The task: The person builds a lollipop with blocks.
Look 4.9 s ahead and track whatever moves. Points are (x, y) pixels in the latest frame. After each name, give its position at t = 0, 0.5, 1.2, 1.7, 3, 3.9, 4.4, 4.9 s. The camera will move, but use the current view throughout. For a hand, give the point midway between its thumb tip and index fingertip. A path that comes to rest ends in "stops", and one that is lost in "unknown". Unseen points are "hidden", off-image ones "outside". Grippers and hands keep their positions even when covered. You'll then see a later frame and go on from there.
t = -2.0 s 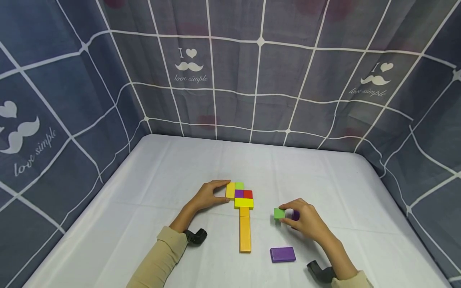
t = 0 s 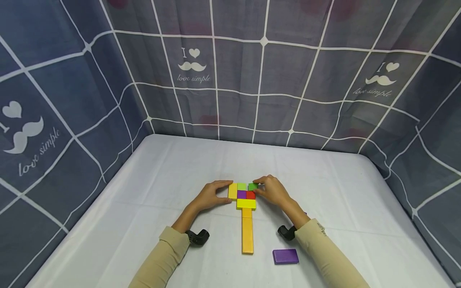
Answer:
dark purple rectangular block: (286, 256) (286, 256) (286, 256) (286, 256) (286, 256) (285, 229) (275, 201) (276, 204)
right hand: (252, 188) (251, 189) (251, 188) (262, 197) (290, 260) (289, 234) (278, 205) (280, 209)

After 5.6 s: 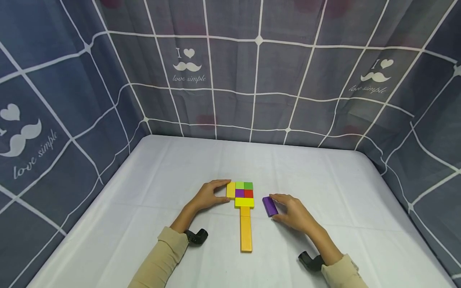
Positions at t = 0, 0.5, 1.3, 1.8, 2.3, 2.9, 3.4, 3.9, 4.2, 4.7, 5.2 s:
dark purple rectangular block: (270, 206) (269, 205) (258, 190) stops
bright purple rectangular block: (296, 216) (296, 216) (296, 216) (296, 216) (296, 216) (296, 216) (296, 216) (293, 216) (291, 213) (288, 211) (288, 210)
right hand: (271, 209) (269, 207) (256, 193) (255, 194) (255, 193) (276, 199) (297, 219) (294, 219) (291, 217) stops

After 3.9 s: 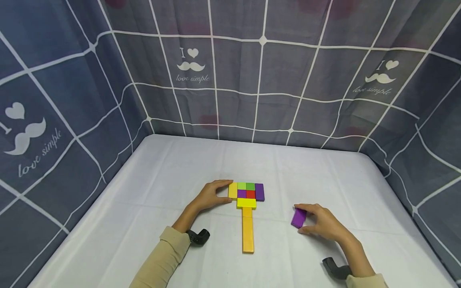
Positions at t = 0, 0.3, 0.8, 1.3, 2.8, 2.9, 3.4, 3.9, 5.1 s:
bright purple rectangular block: (299, 218) (297, 215) (293, 212) (293, 211) (259, 170) (256, 171) (250, 177) (249, 179) (246, 179)
right hand: (297, 220) (294, 218) (296, 216) (296, 216) (261, 171) (257, 172) (252, 177) stops

